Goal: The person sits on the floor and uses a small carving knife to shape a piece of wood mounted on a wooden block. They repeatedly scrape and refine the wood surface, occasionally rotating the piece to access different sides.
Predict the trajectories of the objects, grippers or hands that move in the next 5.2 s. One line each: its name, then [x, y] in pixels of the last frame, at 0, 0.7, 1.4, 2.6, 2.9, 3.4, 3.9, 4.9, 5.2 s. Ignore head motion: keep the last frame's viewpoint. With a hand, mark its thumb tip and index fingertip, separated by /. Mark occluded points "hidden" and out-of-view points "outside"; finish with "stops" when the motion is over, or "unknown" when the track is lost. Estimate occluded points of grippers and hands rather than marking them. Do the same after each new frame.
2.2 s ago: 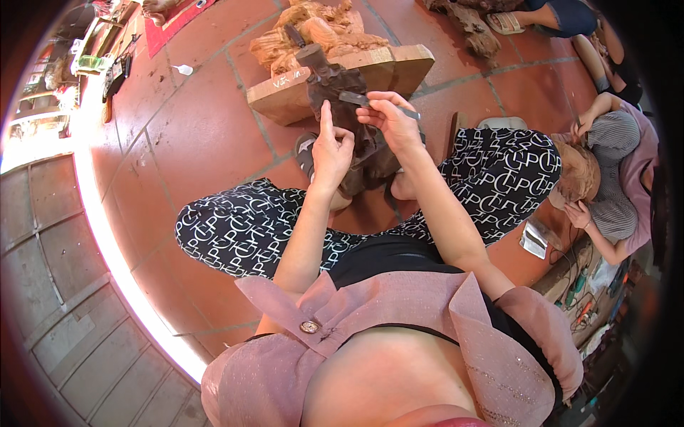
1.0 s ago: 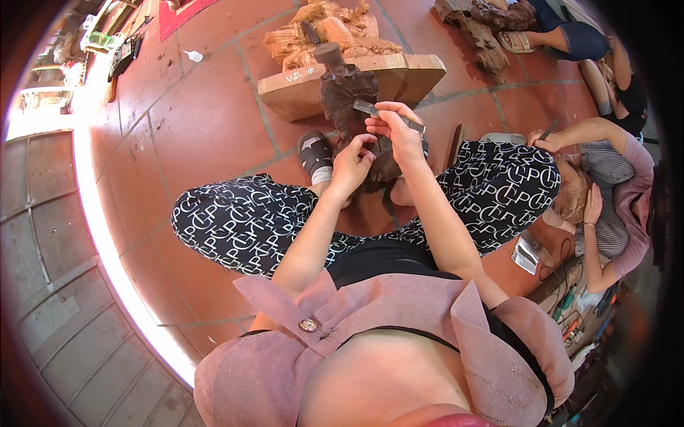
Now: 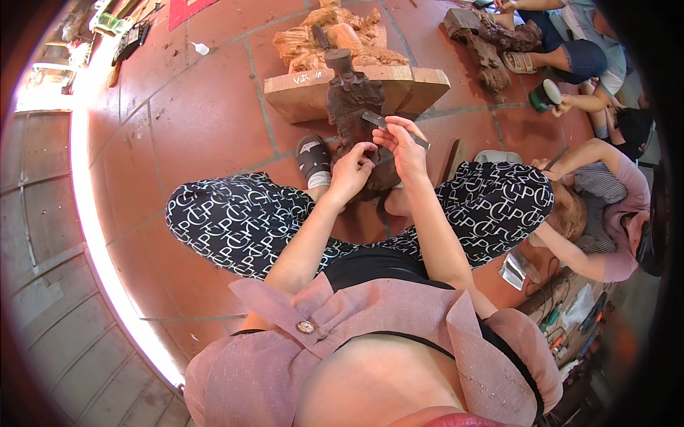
flat metal carving knife: [395, 129] [410, 135] [392, 132] [394, 136] [379, 167] [372, 147] [367, 133] [372, 131] [381, 156]
left hand: [368, 166]/[371, 148] [374, 152]/[364, 119] [364, 163]/[368, 158] [364, 159]/[368, 157] [372, 154]/[383, 164] [378, 152]/[380, 153] [379, 146]/[379, 147] [386, 149]/[384, 147] [388, 164]/[391, 164]
right hand: [389, 123]/[384, 118] [406, 129]/[400, 122] [392, 126]/[386, 119] [391, 132]/[387, 125] [388, 177]/[384, 152] [373, 130]/[368, 135] [367, 118]/[366, 130] [373, 120]/[375, 133] [384, 140]/[379, 140]

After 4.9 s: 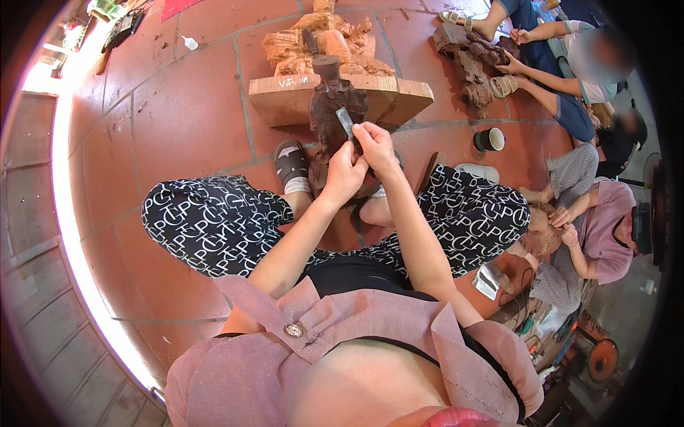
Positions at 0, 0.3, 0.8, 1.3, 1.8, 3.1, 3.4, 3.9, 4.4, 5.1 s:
flat metal carving knife: [355, 140] [362, 166] [362, 181] [546, 159] [389, 56] [450, 70] [456, 102] [423, 81] [385, 70] [363, 60]
dark brown wooden statue: [338, 127] [338, 127] [338, 127] [336, 140] [327, 137] [346, 147] [342, 145] [341, 130] stops
left hand: [367, 158]/[365, 157] [368, 174]/[371, 174] [354, 175]/[360, 187] [326, 101]/[297, 84] [314, 108]/[307, 102] [344, 124]/[336, 110] [335, 116]/[324, 104] [338, 106]/[327, 103] [341, 124]/[324, 111] [372, 60]/[363, 56]
right hand: [356, 129]/[357, 142] [365, 150]/[360, 149] [352, 174]/[354, 169] [490, 133]/[492, 113] [367, 90]/[366, 80] [425, 78]/[434, 82] [421, 100]/[430, 105] [395, 73]/[396, 73] [354, 79]/[358, 77] [339, 71]/[343, 56]

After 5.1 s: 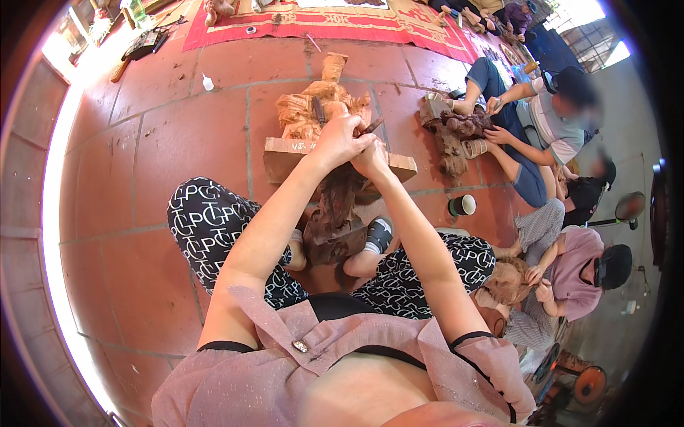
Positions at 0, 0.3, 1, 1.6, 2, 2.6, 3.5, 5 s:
left hand: [372, 137]/[364, 131] [375, 133]/[368, 126] [374, 120]/[368, 117] [376, 130]/[383, 114] [375, 134]/[382, 122] [370, 125]/[368, 119] [375, 120]/[366, 117] [346, 190]/[337, 180]
right hand: [342, 142]/[346, 129] [344, 142]/[352, 133] [345, 150]/[359, 152] [345, 147]/[355, 150] [345, 152]/[352, 154] stops

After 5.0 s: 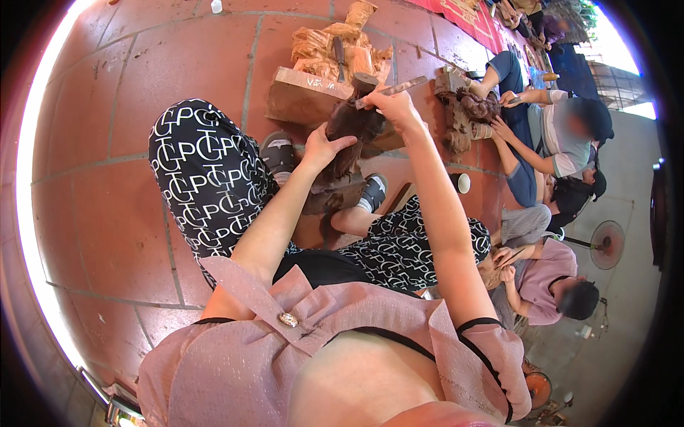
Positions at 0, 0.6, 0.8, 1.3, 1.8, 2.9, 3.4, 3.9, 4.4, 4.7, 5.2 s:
flat metal carving knife: [392, 91] [389, 91] [395, 90] [369, 117] [380, 112] [339, 159] [319, 136] [314, 138] [320, 137] [320, 139] [326, 130]
right hand: [367, 96]/[368, 99] [365, 97]/[366, 101] [367, 97]/[368, 100] [351, 114]/[357, 109] [353, 113]/[359, 112] [339, 149]/[342, 130] [331, 133]/[339, 115] [325, 134]/[336, 118] [328, 137]/[337, 119] [328, 136]/[341, 119] [333, 133]/[344, 118]

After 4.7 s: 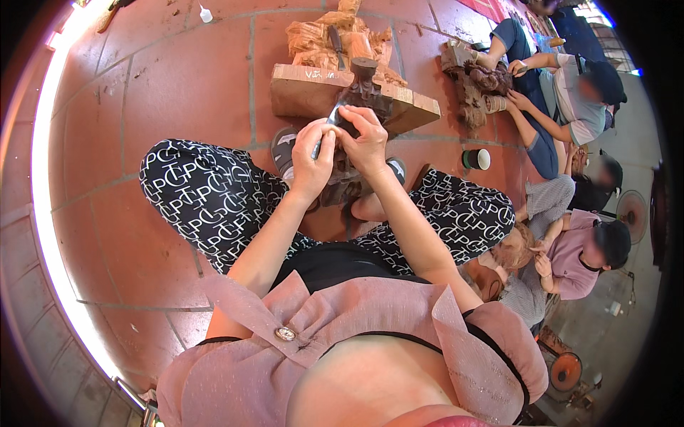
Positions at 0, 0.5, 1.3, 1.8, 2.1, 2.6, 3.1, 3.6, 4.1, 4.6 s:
flat metal carving knife: [326, 129] [331, 119] [332, 119] [335, 119] [330, 121] [327, 123] [322, 124] [329, 118] [325, 127] [344, 129]
left hand: [334, 131]/[337, 130] [335, 130]/[338, 129] [334, 125]/[338, 125] [342, 124]/[341, 124] [336, 123]/[337, 126] [334, 123]/[335, 125] [332, 123]/[332, 126] [336, 122]/[338, 124] [336, 124]/[340, 126] [355, 139]/[352, 131]
right hand: [335, 125]/[345, 106] [340, 121]/[348, 104] [341, 119]/[349, 106] [340, 120]/[350, 105] [338, 121]/[348, 106] [338, 122]/[348, 107] [335, 122]/[345, 106] [339, 119]/[350, 103] [342, 121]/[349, 108] [350, 131]/[351, 112]

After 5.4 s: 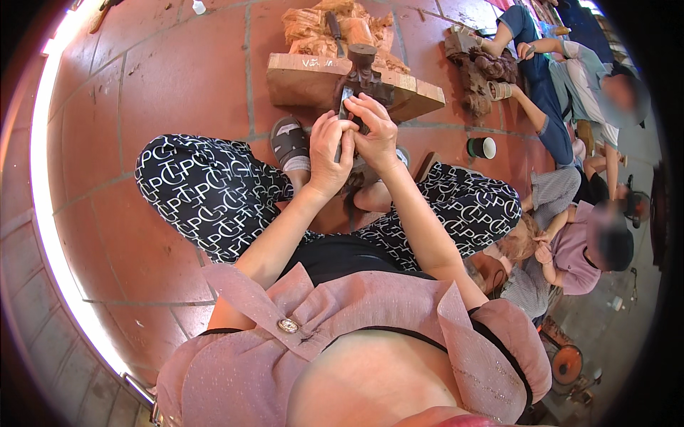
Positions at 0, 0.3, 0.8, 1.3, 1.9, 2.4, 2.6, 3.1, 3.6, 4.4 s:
right hand: [350, 122]/[349, 99] [350, 124]/[349, 101] [351, 121]/[349, 98] [350, 120]/[348, 100] [345, 123]/[348, 106] [343, 118]/[348, 101] [342, 118]/[348, 101] [345, 119]/[350, 102] [343, 127]/[351, 108] [343, 132]/[349, 116]

